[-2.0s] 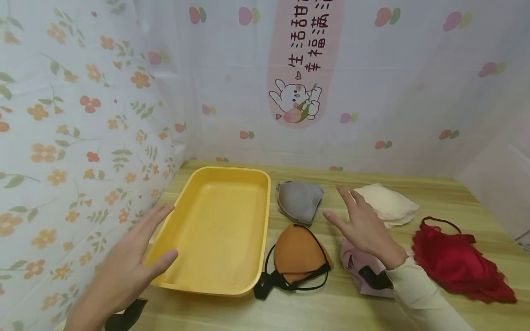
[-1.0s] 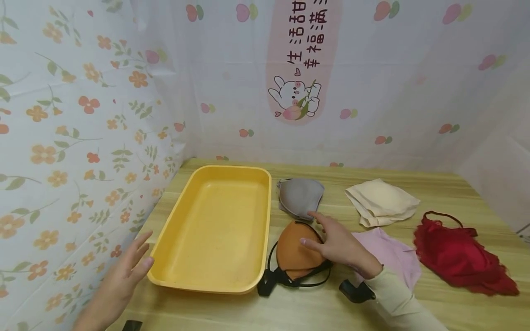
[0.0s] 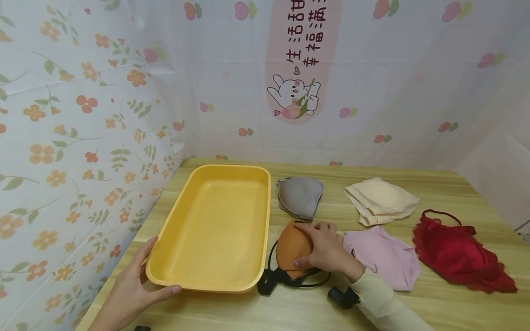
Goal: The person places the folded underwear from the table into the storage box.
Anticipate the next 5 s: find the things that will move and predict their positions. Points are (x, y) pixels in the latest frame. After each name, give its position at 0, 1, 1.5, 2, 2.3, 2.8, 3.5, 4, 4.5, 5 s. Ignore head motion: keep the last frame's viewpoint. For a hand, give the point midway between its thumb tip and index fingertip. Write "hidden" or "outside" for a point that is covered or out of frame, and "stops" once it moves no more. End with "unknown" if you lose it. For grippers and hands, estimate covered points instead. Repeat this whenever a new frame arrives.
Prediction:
orange bra with black straps: (296, 249) (300, 250) (300, 246) (298, 240) (298, 235) (293, 224) (276, 202) (259, 194) (242, 188) (232, 183)
right hand: (298, 245) (300, 239) (303, 232) (305, 223) (305, 217) (302, 204) (287, 182) (271, 176) (259, 174) (246, 169)

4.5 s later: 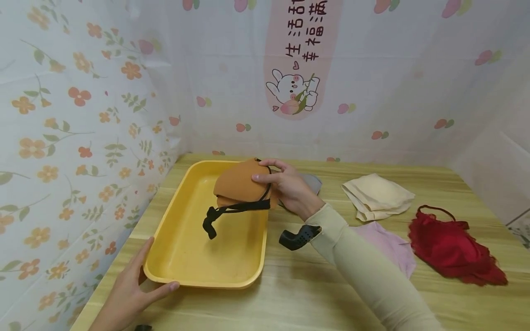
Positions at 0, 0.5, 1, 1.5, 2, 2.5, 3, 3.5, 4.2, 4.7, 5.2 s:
orange bra with black straps: (242, 185) (232, 179) (227, 177) (223, 182) (219, 189) (218, 191) stops
right hand: (258, 170) (245, 165) (239, 166) (236, 172) (230, 180) (232, 183) (231, 191) (228, 177) (244, 155) (250, 168) (276, 168)

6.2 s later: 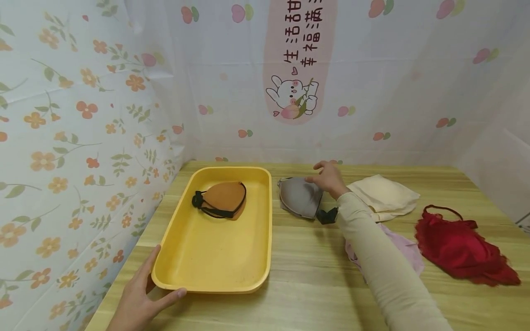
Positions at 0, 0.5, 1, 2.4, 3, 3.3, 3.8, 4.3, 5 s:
gray bra: (301, 197) (299, 197) (300, 198) (301, 194) (301, 186) (296, 181) (287, 174) (271, 177) (245, 181)
right hand: (312, 174) (309, 182) (310, 184) (305, 177) (306, 169) (302, 163) (292, 155) (275, 158) (250, 162)

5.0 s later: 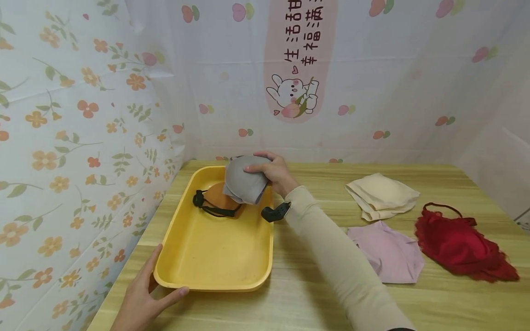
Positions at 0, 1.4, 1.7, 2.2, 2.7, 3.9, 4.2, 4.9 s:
gray bra: (247, 179) (222, 196) stops
right hand: (251, 161) (234, 179) (235, 180) (237, 176) (243, 167) (277, 198) (297, 211) (370, 237)

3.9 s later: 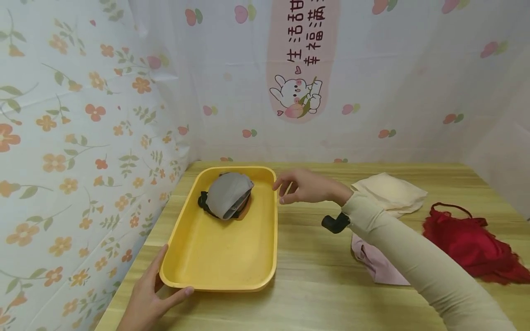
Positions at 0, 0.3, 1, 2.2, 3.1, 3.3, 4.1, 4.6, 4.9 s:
pink bra: (383, 259) (383, 259) (383, 259) (392, 255) (398, 256) (399, 254) (389, 246) (372, 243) (362, 238)
right hand: (280, 198) (301, 212) (375, 237) (387, 248) (391, 243) (394, 240) (389, 231) (374, 227) (367, 223)

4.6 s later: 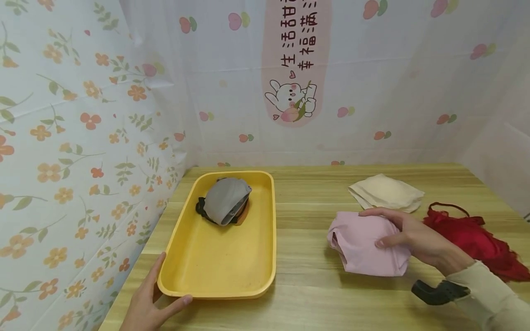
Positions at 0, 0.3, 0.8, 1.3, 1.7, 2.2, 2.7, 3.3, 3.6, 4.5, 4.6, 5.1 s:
pink bra: (369, 244) (360, 239) (347, 245) (327, 243) (312, 242) (288, 235) (267, 227) (236, 238) (225, 240) (216, 261) stops
right hand: (372, 228) (364, 224) (351, 230) (332, 230) (318, 228) (294, 221) (272, 212) (239, 222) (226, 224) (218, 243) (218, 243) (220, 236)

